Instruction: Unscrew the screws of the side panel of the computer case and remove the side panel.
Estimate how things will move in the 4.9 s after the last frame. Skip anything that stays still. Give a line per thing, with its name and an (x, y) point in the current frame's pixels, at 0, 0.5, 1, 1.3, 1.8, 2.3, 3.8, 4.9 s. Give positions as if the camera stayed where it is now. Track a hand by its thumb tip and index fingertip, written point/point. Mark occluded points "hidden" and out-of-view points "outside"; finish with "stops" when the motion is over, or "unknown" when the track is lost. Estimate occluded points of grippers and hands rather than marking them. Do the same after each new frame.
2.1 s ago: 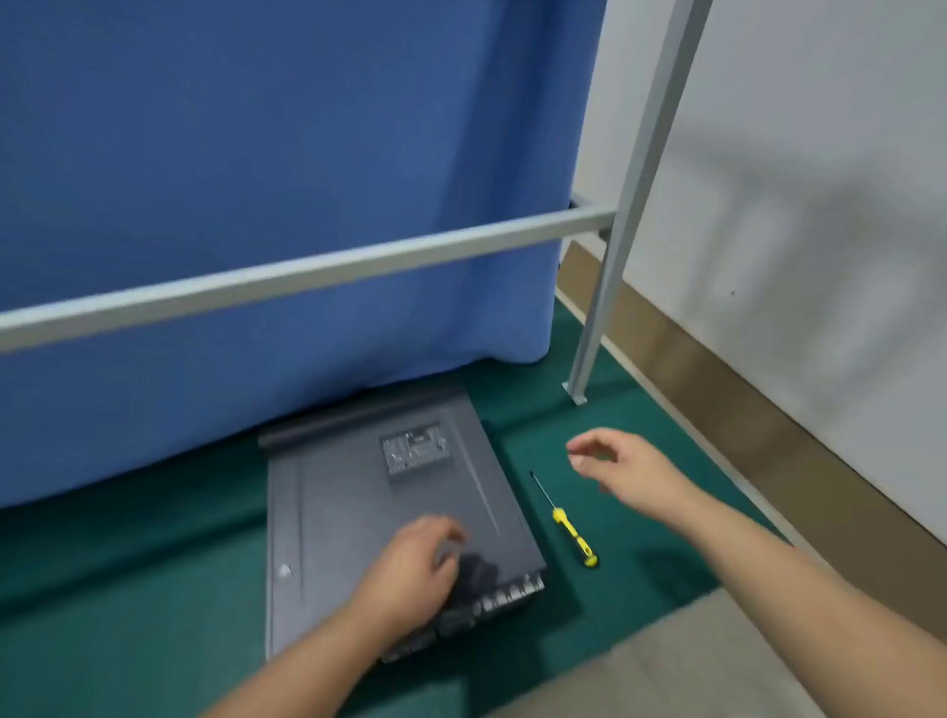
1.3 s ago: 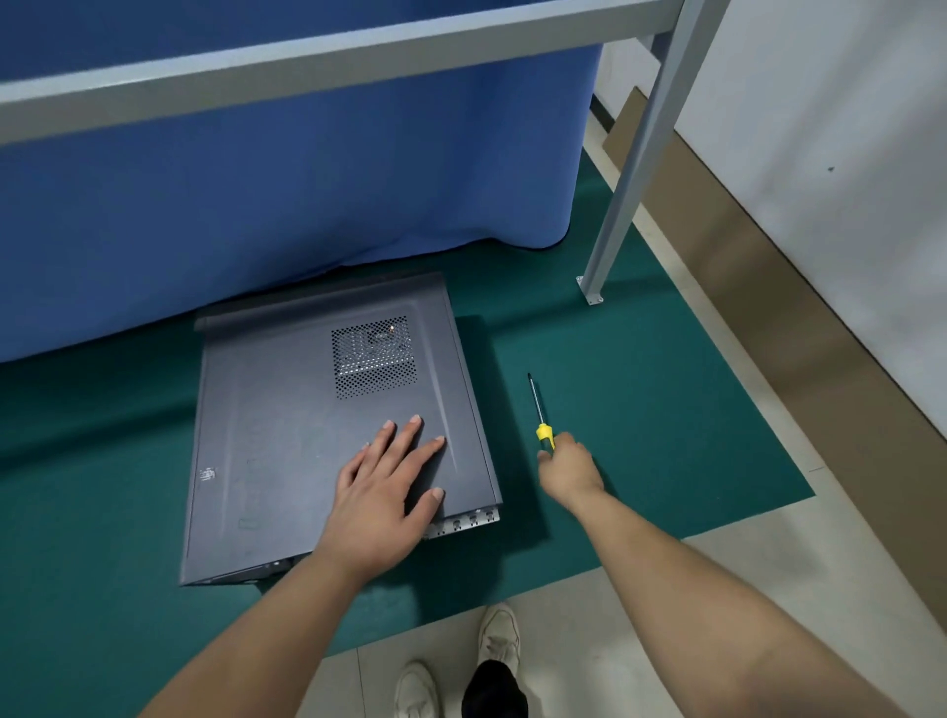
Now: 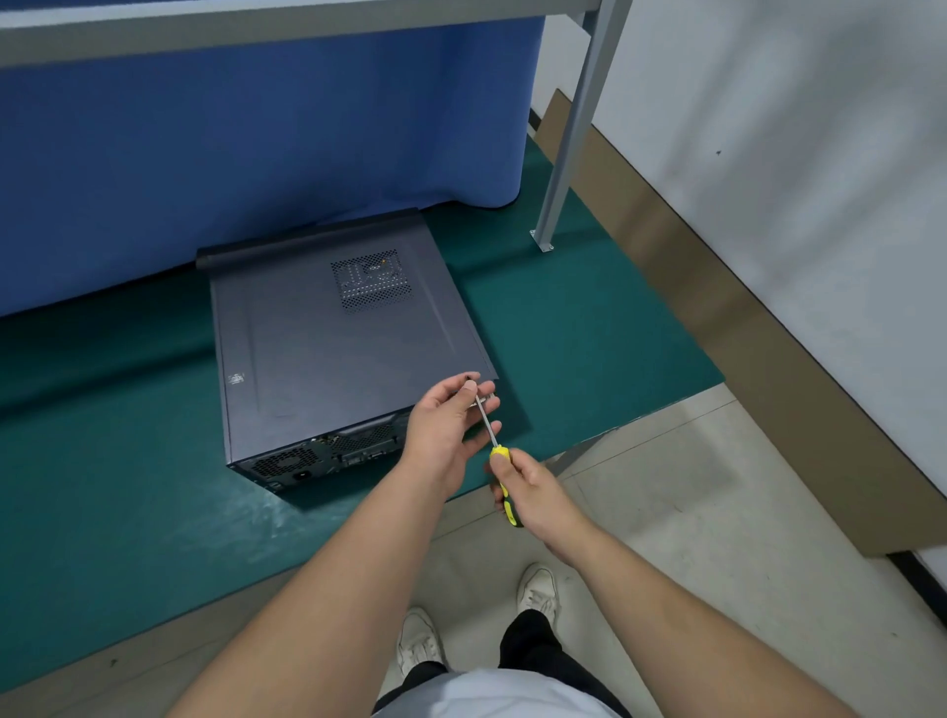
yellow and green screwdriver: (500, 456) (514, 473) stops
left hand: (471, 392)/(478, 384) (488, 409)/(486, 399) (486, 402)/(485, 396) (485, 401)/(484, 397) (506, 417)/(489, 418) (496, 425)/(496, 423) (486, 399)/(489, 403) (482, 390)/(484, 395)
right hand: (494, 459)/(487, 478) (512, 480)/(502, 480) (514, 469)/(504, 470) (509, 471)/(502, 472) (505, 467)/(521, 466) (516, 468)/(496, 486) (500, 476)/(506, 487) (513, 477)/(505, 489)

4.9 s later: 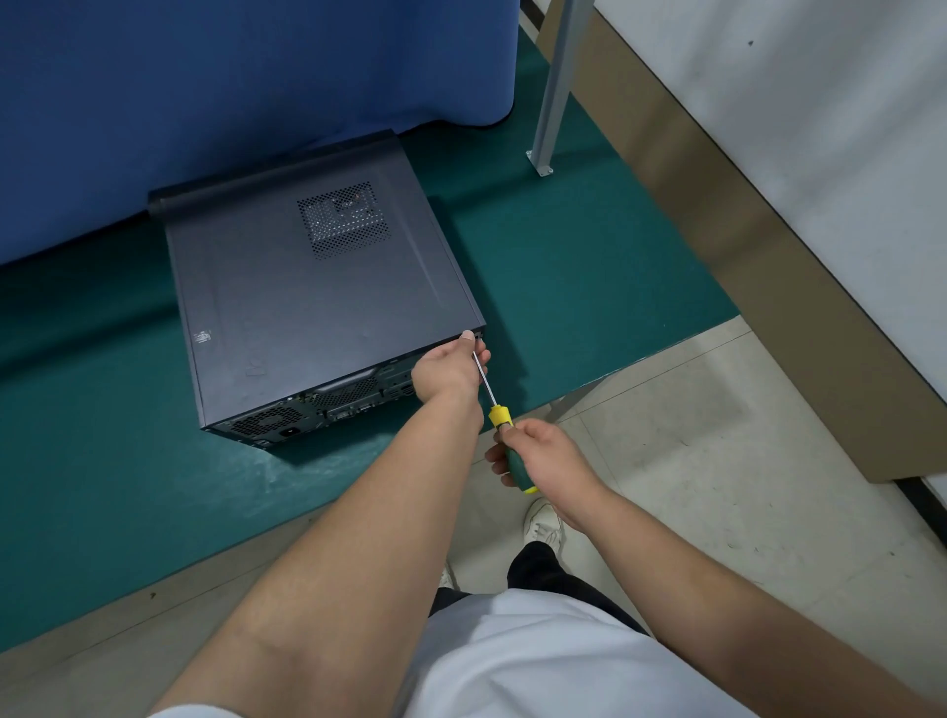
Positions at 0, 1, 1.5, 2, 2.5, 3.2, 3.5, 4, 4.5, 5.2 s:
yellow and green screwdriver: (502, 419) (450, 329) (445, 293) (502, 183) (493, 161) (508, 174) (443, 246) (331, 431) (321, 495) (330, 484)
small silver screw: (469, 339) hidden hidden hidden hidden (489, 178) stops
left hand: (468, 338)/(471, 343) (407, 356)/(401, 354) (414, 326)/(403, 322) (418, 200)/(426, 187) (416, 198)/(425, 188) (419, 194)/(427, 178) (384, 220)/(393, 204) (289, 361)/(286, 348) (285, 432)/(283, 418) (300, 417)/(296, 406)
right hand: (502, 430)/(495, 442) (413, 345)/(416, 350) (418, 322)/(422, 317) (495, 209)/(491, 212) (495, 169)/(496, 177) (492, 180)/(495, 189) (430, 264)/(434, 277) (326, 438)/(320, 453) (316, 499)/(313, 514) (325, 488)/(320, 500)

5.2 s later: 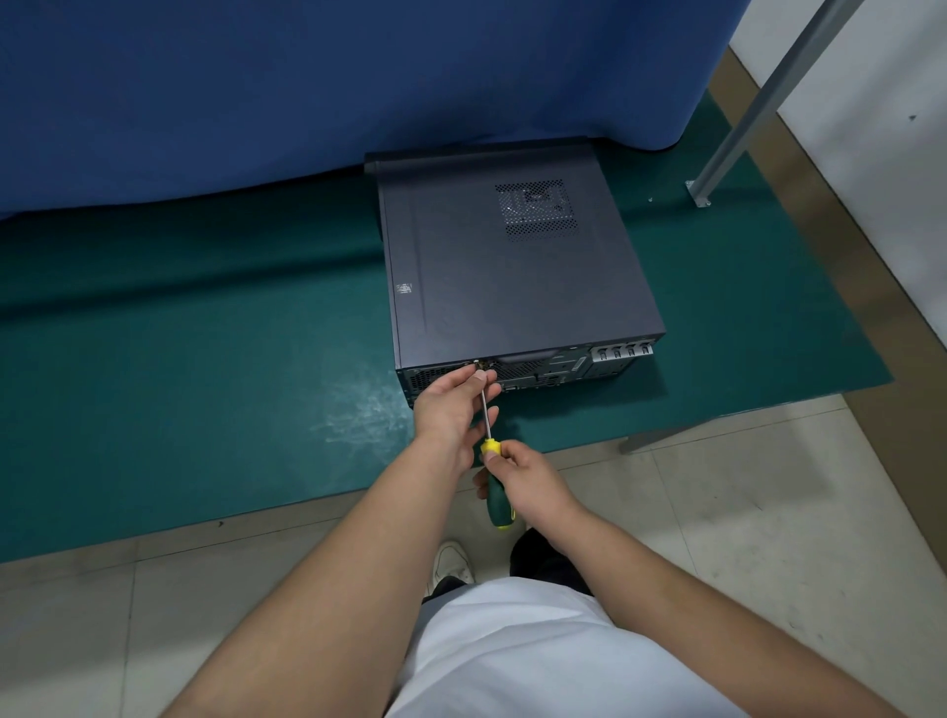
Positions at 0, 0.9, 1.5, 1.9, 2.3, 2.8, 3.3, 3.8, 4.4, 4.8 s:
yellow and green screwdriver: (491, 449) (497, 446) (494, 448) (496, 446) (498, 449) (487, 451) (493, 450) (495, 450) (534, 413) (608, 301)
small silver screw: (478, 364) (477, 363) (479, 364) (477, 364) (479, 365) (477, 366) hidden hidden hidden (569, 320)
left hand: (482, 379)/(478, 369) (504, 397)/(485, 401) (483, 401)/(493, 401) (499, 395)/(495, 402) (486, 407)/(494, 405) (487, 409)/(491, 412) (488, 363)/(483, 374) (481, 362)/(483, 372) (485, 328)/(485, 338) (567, 325)/(556, 322)
right hand: (486, 451)/(480, 462) (486, 451)/(514, 453) (472, 457)/(487, 462) (476, 455)/(482, 465) (490, 450)/(469, 472) (483, 453)/(464, 470) (479, 459)/(472, 469) (480, 457)/(478, 467) (516, 429)/(514, 427) (576, 310)/(572, 312)

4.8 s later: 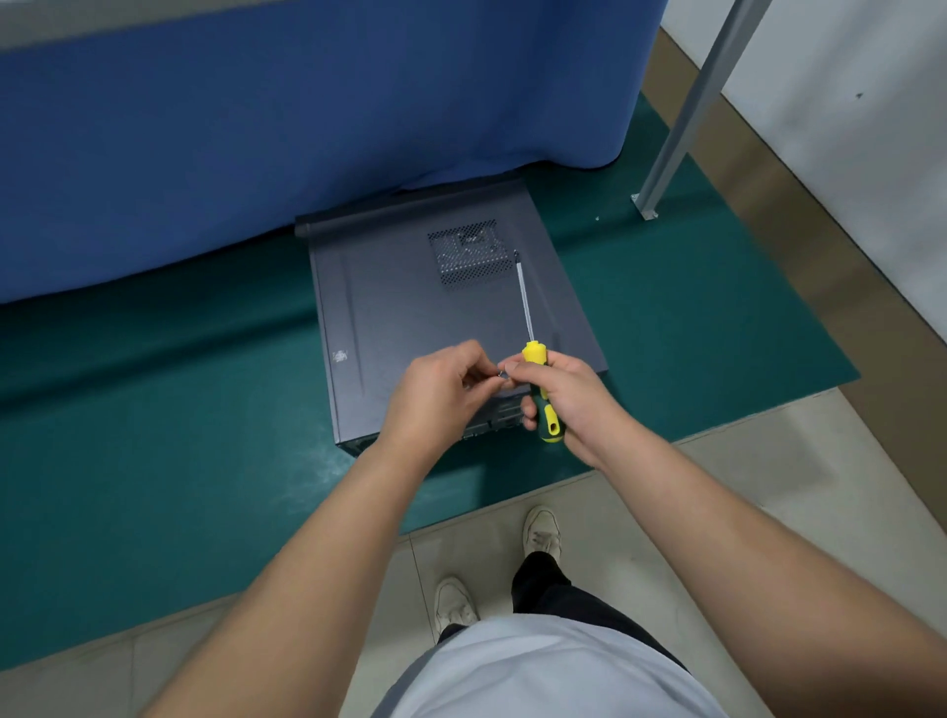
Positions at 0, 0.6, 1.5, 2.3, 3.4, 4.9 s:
yellow and green screwdriver: (536, 355) (642, 235) (612, 198) (604, 191) (609, 290) (564, 252)
small silver screw: (503, 375) hidden hidden hidden (610, 204) (610, 204)
left hand: (499, 382)/(486, 381) (575, 282)/(568, 265) (554, 225)/(555, 239) (551, 223)/(553, 240) (533, 261)/(535, 237) (470, 387)/(463, 335)
right hand: (504, 367)/(501, 370) (609, 270)/(608, 270) (611, 209)/(606, 211) (609, 207)/(606, 213) (606, 304)/(618, 308) (503, 355)/(501, 301)

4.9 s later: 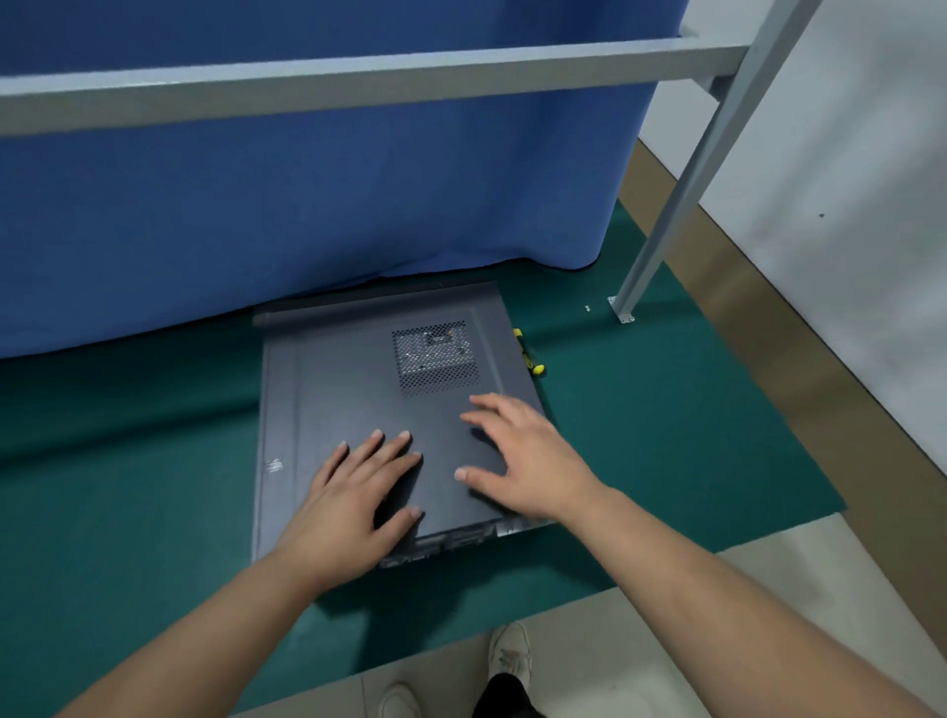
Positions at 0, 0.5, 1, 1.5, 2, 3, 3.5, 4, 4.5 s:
gray vented side panel: (397, 422) (397, 422) (412, 419) (409, 411) (415, 375) (514, 403) (628, 406) (678, 456) (649, 438)
left hand: (416, 514)/(416, 449) (411, 549)/(386, 449) (404, 559)/(389, 458) (406, 539)/(384, 436) (413, 523)/(382, 400) (473, 260)/(470, 251) (549, 335)/(565, 323) (609, 419)/(604, 420) (616, 445)/(594, 418)
right hand: (455, 480)/(460, 414) (434, 543)/(425, 443) (447, 543)/(428, 450) (423, 547)/(422, 437) (537, 373)/(526, 365) (423, 397)/(452, 355) (734, 462)/(746, 477) (802, 475)/(808, 475) (750, 462)/(752, 443)

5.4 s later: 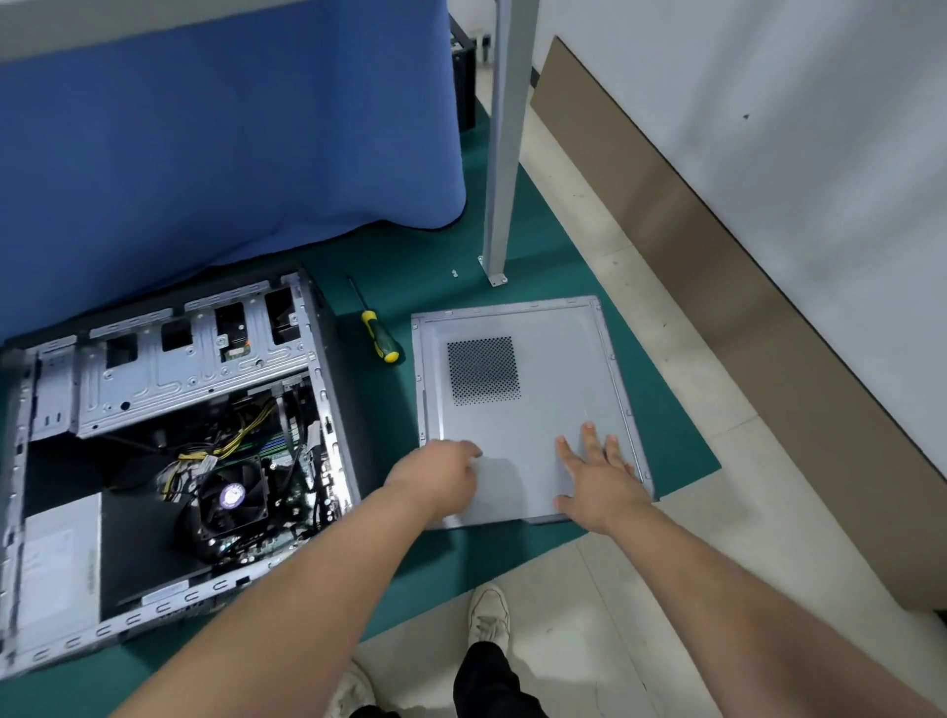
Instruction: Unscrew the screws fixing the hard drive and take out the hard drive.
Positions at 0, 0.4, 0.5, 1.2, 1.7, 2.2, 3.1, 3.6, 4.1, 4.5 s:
yellow and green screwdriver: (373, 323) (373, 323) (373, 323) (373, 323) (373, 323) (366, 325) (378, 310) (265, 344) (232, 313) (225, 308)
desktop computer case: (175, 466) (175, 466) (189, 462) (193, 469) (188, 498) stops
left hand: (459, 460)/(479, 443) (187, 463)/(198, 421) (149, 459)/(161, 407) (113, 431)/(164, 353) (132, 460)/(157, 382) (216, 398)/(199, 339) (208, 384)/(198, 325) (183, 416)/(200, 388) (157, 423)/(165, 379) (149, 424)/(154, 378)
right hand: (557, 491)/(565, 435) (333, 431)/(368, 397) (306, 426)/(343, 387) (343, 438)/(347, 404) (330, 464)/(352, 435) (368, 361)/(360, 341) (379, 332)/(371, 319) (220, 307)/(233, 284) (172, 300)/(160, 250) (165, 299)/(158, 249)

